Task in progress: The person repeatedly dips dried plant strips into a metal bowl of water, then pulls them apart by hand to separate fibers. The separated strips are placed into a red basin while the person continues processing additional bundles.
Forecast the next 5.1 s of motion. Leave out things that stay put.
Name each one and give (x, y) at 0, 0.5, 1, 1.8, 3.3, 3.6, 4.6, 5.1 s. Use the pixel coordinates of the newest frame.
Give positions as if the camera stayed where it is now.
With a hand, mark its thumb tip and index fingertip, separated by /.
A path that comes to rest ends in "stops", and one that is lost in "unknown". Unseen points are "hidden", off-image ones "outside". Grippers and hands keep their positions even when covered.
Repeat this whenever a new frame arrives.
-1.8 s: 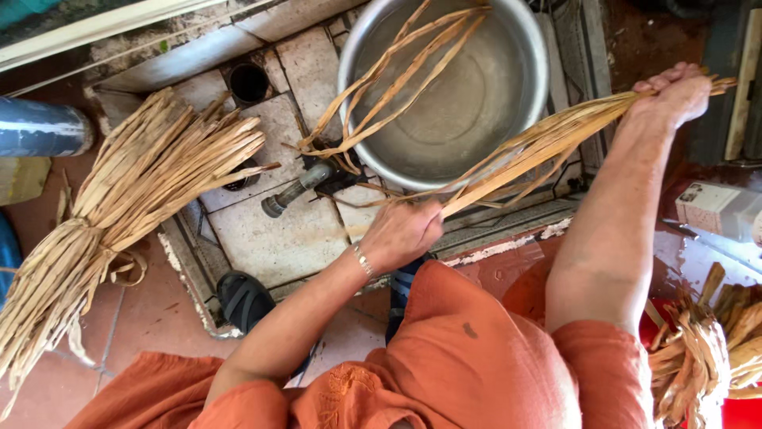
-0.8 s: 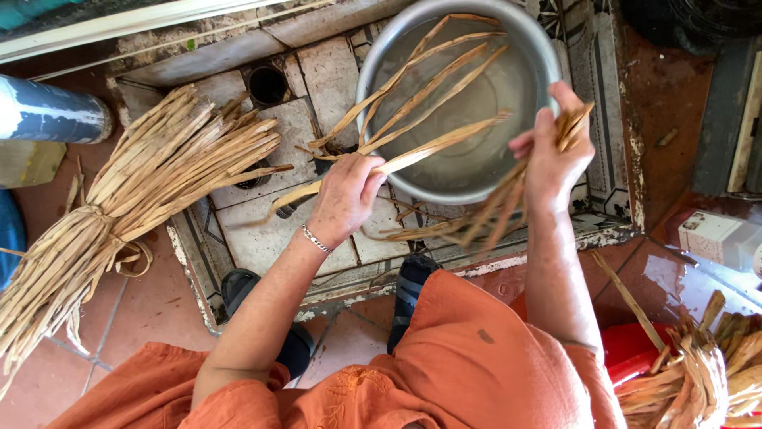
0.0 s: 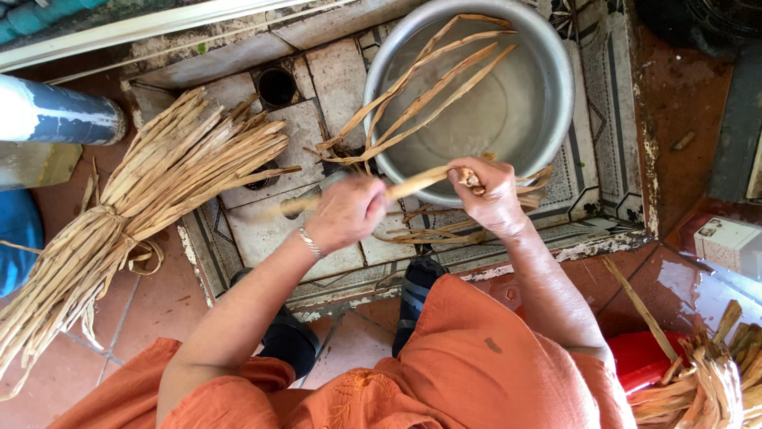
loose bunch of plant strips: (482, 188) (476, 198) (472, 199) (471, 204) (485, 166) (488, 151) (479, 171) (500, 169)
left hand: (379, 192)/(380, 196) (376, 183)/(373, 176) (389, 185)/(390, 183) (427, 220)/(431, 186) (395, 220)/(391, 217) (359, 239)/(356, 232) (467, 140)/(466, 144) (478, 190)/(473, 193)
right hand: (448, 175)/(444, 168) (433, 191)/(434, 183) (430, 194)/(430, 180) (440, 198)/(440, 187) (520, 101)/(512, 106) (525, 73)/(521, 89) (475, 128)/(474, 121) (549, 116)/(539, 123)

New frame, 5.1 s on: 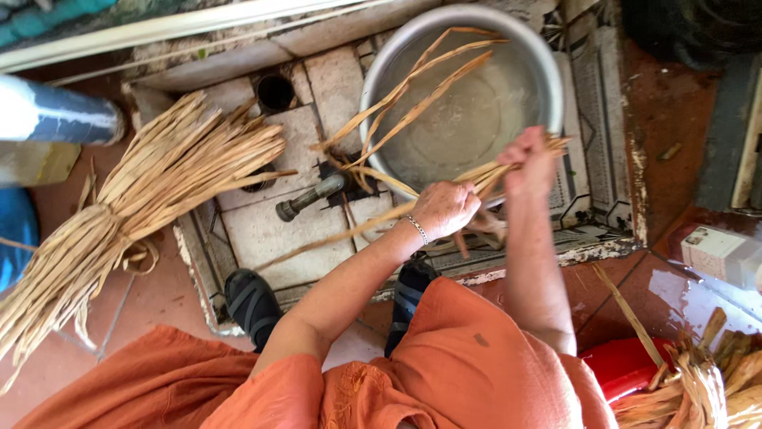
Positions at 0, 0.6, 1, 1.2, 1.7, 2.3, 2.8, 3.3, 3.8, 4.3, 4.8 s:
loose bunch of plant strips: (494, 176) (534, 154) (552, 152) (561, 156) (521, 146) (469, 188) (471, 169) (471, 176) (491, 165) (539, 150) (472, 178)
left hand: (472, 196)/(468, 199) (436, 225)/(432, 223) (406, 247)/(402, 249) (379, 262)/(377, 261) (329, 259)/(326, 250) (345, 263)/(343, 248) (438, 161)/(430, 140) (454, 157)/(456, 166) (430, 208)/(434, 216) (380, 246)/(380, 249) (357, 239)/(356, 222)
right hand: (543, 125)/(533, 131) (620, 104)/(608, 103) (667, 98)/(653, 91) (711, 86)/(689, 85) (549, 74)/(558, 73) (458, 119)/(464, 121) (453, 127)/(461, 124) (476, 122)/(469, 125) (537, 105)/(532, 105) (626, 89)/(607, 87) (494, 92)/(495, 89)

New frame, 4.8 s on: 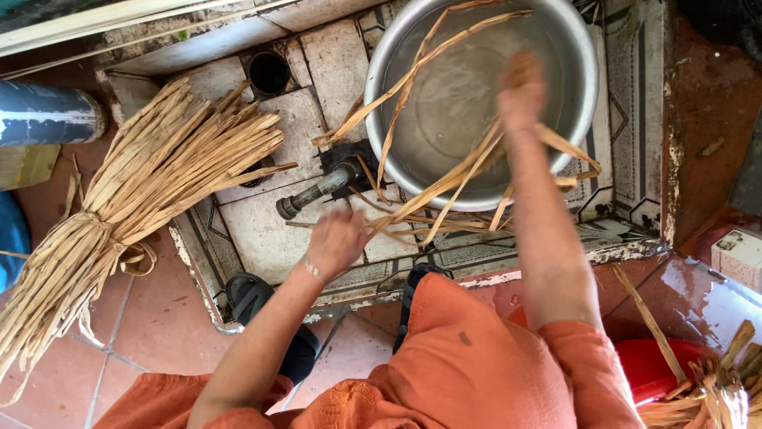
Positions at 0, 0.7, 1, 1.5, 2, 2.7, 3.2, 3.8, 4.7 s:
loose bunch of plant strips: (482, 161) (466, 166) (455, 159) (459, 148) (463, 147) (488, 160) (525, 146) (562, 143) (570, 141)
left hand: (362, 228)/(360, 211) (411, 188)/(431, 163) (405, 205)/(421, 186) (438, 147)/(430, 125) (436, 128)/(439, 132) (498, 133)/(488, 150) (504, 174)/(496, 181) (458, 212)/(451, 221) (365, 231)/(359, 234)
right hand: (510, 66)/(511, 62) (465, 88)/(466, 92) (435, 91)/(437, 96) (455, 106)/(451, 101) (449, 133)/(455, 106) (506, 98)/(487, 111) (591, 82)/(578, 90) (710, 68)/(688, 60) outside

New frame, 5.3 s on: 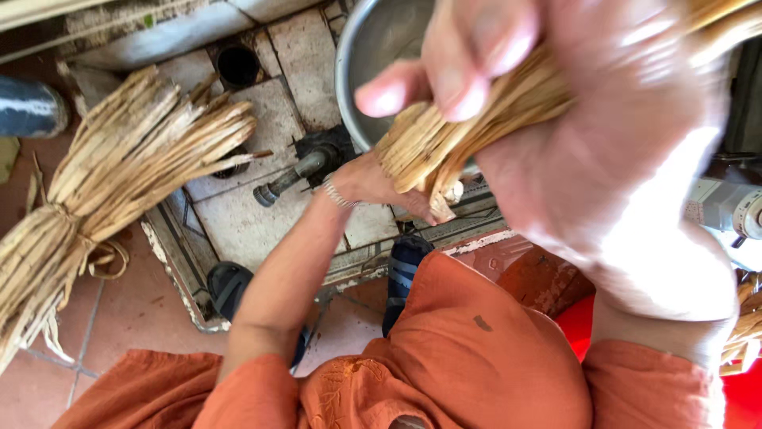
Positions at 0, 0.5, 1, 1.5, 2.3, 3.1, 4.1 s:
loose bunch of plant strips: (488, 113) (529, 65) (434, 62) (432, 83) (438, 91) (651, 42) (429, 93)
left hand: (431, 208)/(444, 139) (384, 147)/(380, 137) (396, 118)/(375, 68) (380, 148)/(384, 126) (378, 151)/(377, 126) (479, 79)/(477, 60) (380, 143)/(388, 125)
right hand: (533, 143)/(517, 144) outside (433, 126)/(431, 111) (435, 157)/(424, 131) (441, 152)/(432, 145) outside (426, 132)/(422, 128)

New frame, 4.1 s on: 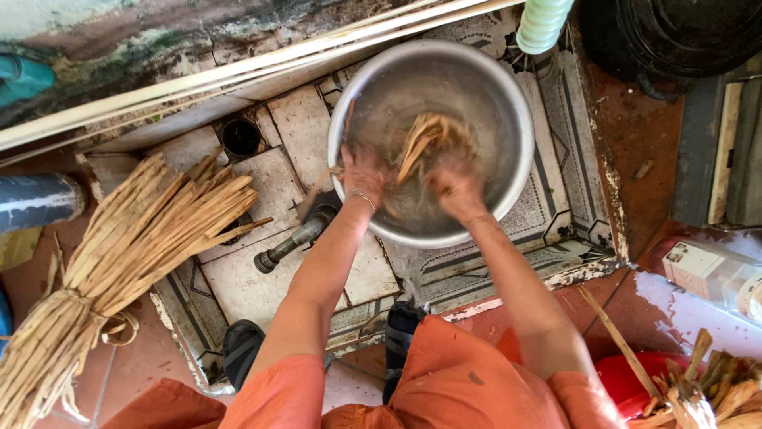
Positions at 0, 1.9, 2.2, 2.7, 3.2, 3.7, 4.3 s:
loose bunch of plant strips: (429, 143) (447, 138) (492, 130) (572, 135) (568, 112) (575, 124) (280, 153)
large tied bundle of dried strips: (107, 272) (132, 276) (61, 300) (219, 99) (266, 47) (229, 14) (166, 95)
left hand: (383, 190)/(390, 172) (177, 253)/(134, 216) (129, 260)/(93, 220) (206, 133)/(281, 90) (234, 40)/(264, 5) (276, 111)/(292, 62) (344, 234)/(210, 91)
right hand: (426, 182)/(422, 178) outside (555, 12)/(547, 25) (719, 1)/(691, 15) outside outside outside/(274, 70)

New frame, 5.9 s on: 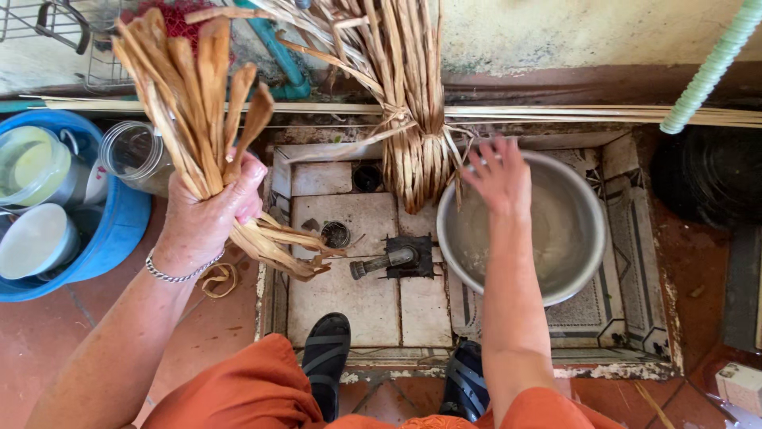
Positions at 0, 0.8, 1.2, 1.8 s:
loose bunch of plant strips: (214, 161) (261, 152) (344, 127) (318, 172)
left hand: (258, 169)/(251, 170) (301, 160)/(300, 131) (369, 137)/(378, 155) (315, 98)/(304, 136)
right hand: (514, 140)/(495, 136) (490, 111)/(459, 106) (340, 245)/(373, 163) (326, 224)/(371, 144)

